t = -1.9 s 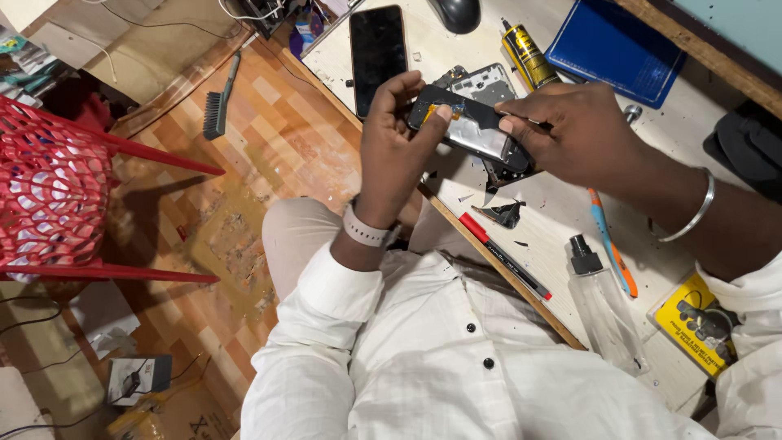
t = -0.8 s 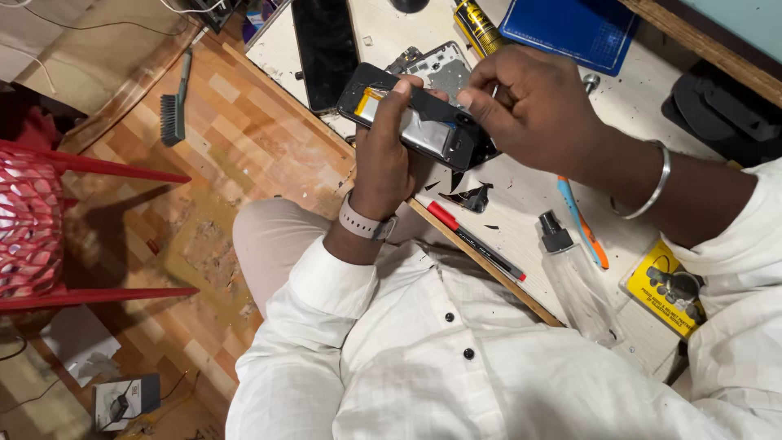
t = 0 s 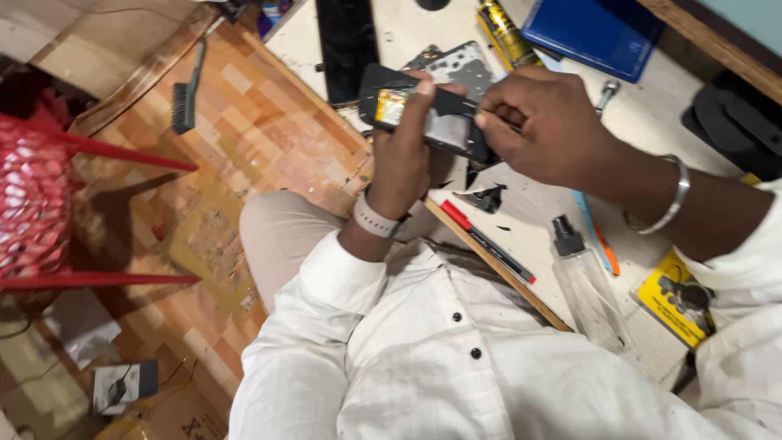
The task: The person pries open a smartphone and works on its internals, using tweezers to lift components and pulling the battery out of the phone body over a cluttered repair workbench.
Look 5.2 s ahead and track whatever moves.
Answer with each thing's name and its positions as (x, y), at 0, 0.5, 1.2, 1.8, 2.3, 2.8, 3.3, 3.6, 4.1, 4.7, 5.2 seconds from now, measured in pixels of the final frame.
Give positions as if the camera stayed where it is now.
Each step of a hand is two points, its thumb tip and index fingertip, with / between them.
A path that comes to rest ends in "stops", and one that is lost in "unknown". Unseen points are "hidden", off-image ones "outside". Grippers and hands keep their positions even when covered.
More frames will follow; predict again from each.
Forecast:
black smartphone with exposed battery: (425, 115) (416, 110) (416, 106) (419, 113) (423, 113) (424, 113) (425, 116) (411, 122) (406, 124) (423, 121) (421, 119)
metal tweezers: (499, 119) (483, 114) (481, 107) (487, 117) (489, 115) (492, 109) (489, 114) (481, 114) (467, 113) (481, 116) (483, 111)
left hand: (422, 87)/(428, 77) (409, 91)/(424, 73) (423, 94)/(425, 70) (433, 104)/(429, 79) (432, 106)/(434, 81) (431, 107)/(435, 76) (437, 137)/(444, 100) (416, 123)/(426, 92) (411, 116)/(422, 89) (433, 114)/(431, 86) (431, 116)/(432, 81)
right hand: (482, 121)/(489, 109) (474, 122)/(482, 118) (475, 120)/(480, 115) (474, 122)/(483, 110) (473, 119)/(467, 103) (473, 117)/(469, 103) (463, 129)/(463, 111) (457, 134)/(462, 121) (452, 135)/(455, 122) (463, 127)/(462, 115) (462, 125)/(462, 111)

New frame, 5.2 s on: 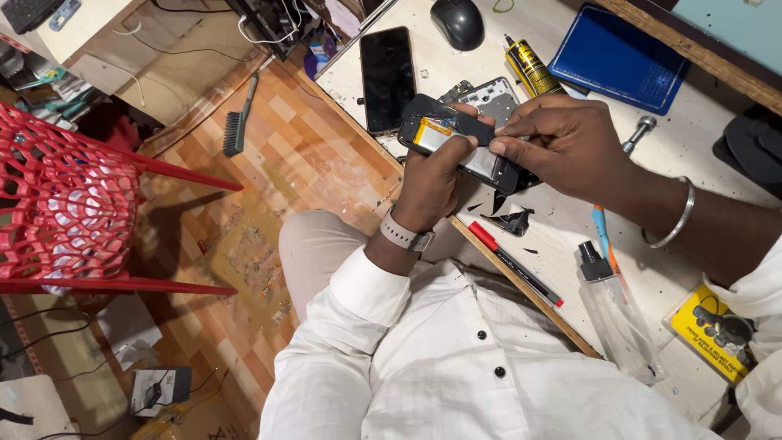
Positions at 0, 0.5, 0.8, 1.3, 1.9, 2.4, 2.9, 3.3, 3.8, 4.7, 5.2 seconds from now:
black smartphone with exposed battery: (458, 144) (459, 145) (458, 147) (454, 148) (457, 146) (461, 144) (460, 141) (460, 144) (463, 142) (472, 129) (481, 159)
left hand: (468, 142)/(470, 110) (470, 144)/(470, 114) (467, 144)/(469, 115) (459, 147)/(471, 120) (466, 144)/(471, 116) (471, 139)/(469, 113) (468, 140)/(471, 111) (467, 141)/(471, 110) (472, 139)/(474, 109) (450, 118)/(446, 87) (460, 147)/(453, 106)
right hand: (499, 151)/(498, 137) (493, 153)/(490, 129) (492, 151)/(493, 136) (492, 154)/(495, 145) (493, 153)/(501, 145) (500, 156)/(505, 136) (502, 152)/(512, 137) (498, 150)/(509, 147) (500, 148)/(507, 143) (504, 135)/(513, 123) (514, 161)/(518, 145)

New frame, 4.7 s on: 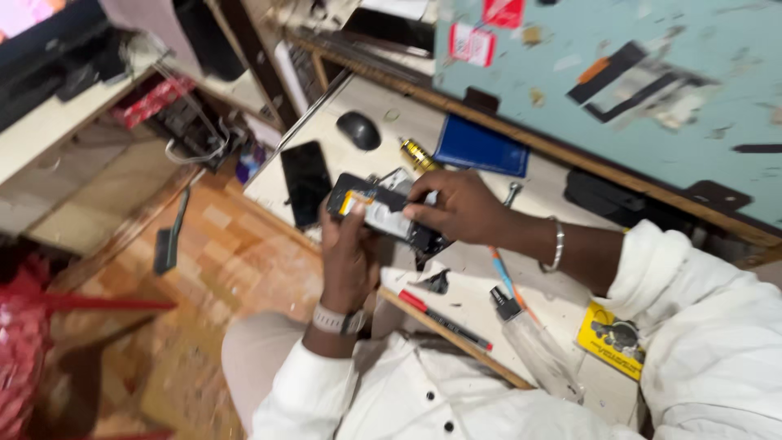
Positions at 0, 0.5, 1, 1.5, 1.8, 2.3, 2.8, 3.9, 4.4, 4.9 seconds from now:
black smartphone with exposed battery: (381, 214) (393, 236) (407, 267) (371, 214) (404, 188) (399, 189) (405, 207) (415, 203) stops
metal tweezers: hidden hidden hidden hidden hidden (429, 177) hidden hidden (410, 217) (408, 215)
left hand: (360, 209)/(353, 185) (374, 230)/(362, 198) (402, 256)/(395, 235) (367, 236)/(344, 194) (399, 221)/(398, 202) (387, 222)/(391, 208) (402, 222)/(407, 221) (406, 230)/(409, 223) (392, 226)/(409, 228) (394, 222)/(407, 233)
right hand: (407, 214)/(414, 203) (418, 234)/(420, 221) (425, 249)/(421, 236) (406, 213)/(410, 210) (409, 209)/(410, 215) (432, 224)/(423, 197) (433, 237)/(421, 213) (424, 238)/(429, 232) stops

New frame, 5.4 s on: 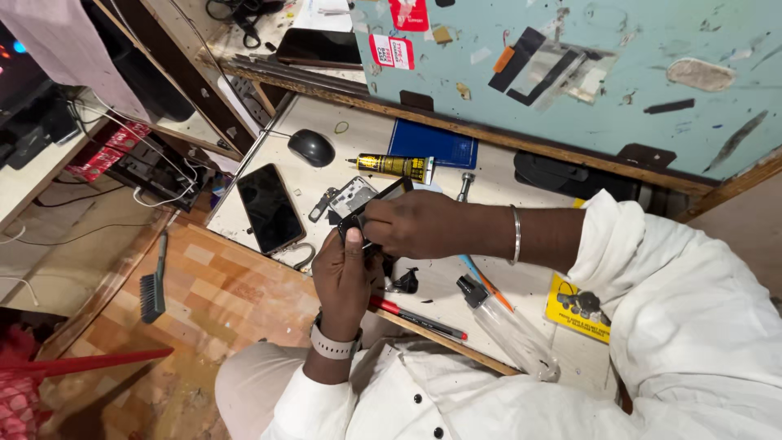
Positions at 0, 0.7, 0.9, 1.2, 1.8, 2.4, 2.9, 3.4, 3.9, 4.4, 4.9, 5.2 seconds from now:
black smartphone with exposed battery: (374, 208) (374, 210) (373, 210) (372, 210) (371, 212) (342, 204) (354, 197) (357, 200) (362, 204) (360, 208) stops
metal tweezers: (367, 240) (365, 243) (365, 244) (364, 244) (362, 246) (368, 216) (373, 190) (376, 196) (379, 202) hidden hidden hidden
left hand: (353, 230)/(369, 245) (355, 232)/(376, 240) (356, 234)/(376, 243) (355, 233)/(375, 244) (354, 234)/(374, 246) (322, 237)/(343, 232) (340, 235)/(357, 229) (353, 233)/(358, 226) (354, 235)/(343, 215) (349, 236)/(341, 217) (345, 234)/(364, 237) (342, 231)/(362, 226)
right hand: (387, 246)/(389, 233) (384, 245)/(388, 232) (385, 246)/(391, 232) (382, 245)/(389, 234) (379, 246)/(387, 236) (373, 230)/(369, 197) (378, 230)/(378, 201) (382, 222)/(377, 199) (388, 226)/(385, 205) (383, 229)/(380, 205) (381, 243)/(378, 213) (374, 241)/(377, 212)

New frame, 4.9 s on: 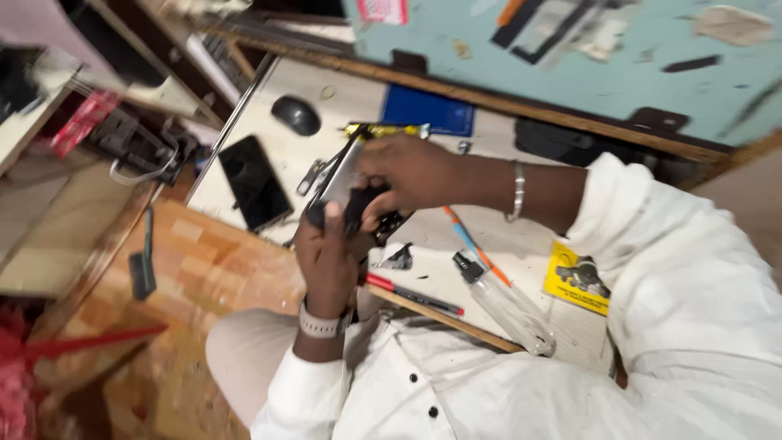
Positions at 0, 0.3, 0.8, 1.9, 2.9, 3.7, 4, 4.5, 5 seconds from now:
black smartphone with exposed battery: (346, 183) (345, 182) (342, 185) (340, 194) (337, 187) (346, 172) (350, 181) (321, 170) (331, 172)
metal tweezers: hidden hidden (370, 180) hidden (364, 183) (367, 166) (371, 176) (369, 138) (362, 156)
left hand: (334, 207)/(355, 211) (331, 205)/(352, 198) (328, 206)/(351, 202) (329, 209)/(355, 215) (306, 208)/(311, 179) (336, 202)/(325, 176) (337, 207)/(327, 184) (329, 200)/(302, 181) (326, 201)/(304, 175)
right hand: (373, 216)/(368, 183) (366, 215)/(367, 183) (367, 216)/(367, 186) (366, 219)/(367, 192) (360, 222)/(361, 190) (377, 200)/(369, 171) (379, 211)/(372, 182) (377, 150)/(365, 138) (379, 150)/(369, 154)

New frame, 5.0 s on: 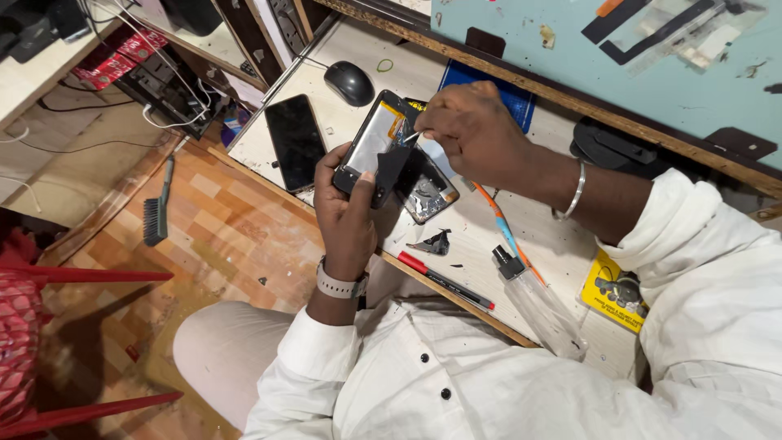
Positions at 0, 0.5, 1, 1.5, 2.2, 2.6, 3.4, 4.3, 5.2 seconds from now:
black smartphone with exposed battery: (379, 147) (377, 137) (394, 167) (368, 161) (366, 160) (364, 160) (366, 159) (368, 162) (354, 165)
metal tweezers: (413, 136) (423, 114) (416, 125) (439, 147) (425, 150) (414, 160) (418, 164) (413, 160) (402, 163)
left hand: (369, 175)/(352, 145) (373, 170)/(350, 148) (395, 178)/(388, 150) (373, 173)/(334, 137) (371, 174)/(310, 137) (371, 173)/(352, 138) (381, 174)/(358, 140) (385, 177)/(361, 140) (372, 172)/(345, 152)
right hand: (431, 133)/(421, 134) (421, 134)/(428, 110) (415, 144)/(414, 108) (421, 118)/(410, 121) (422, 159)/(418, 147) (424, 171)/(430, 161) (426, 176)/(433, 169) (421, 171)/(429, 165) (408, 175)/(417, 168)

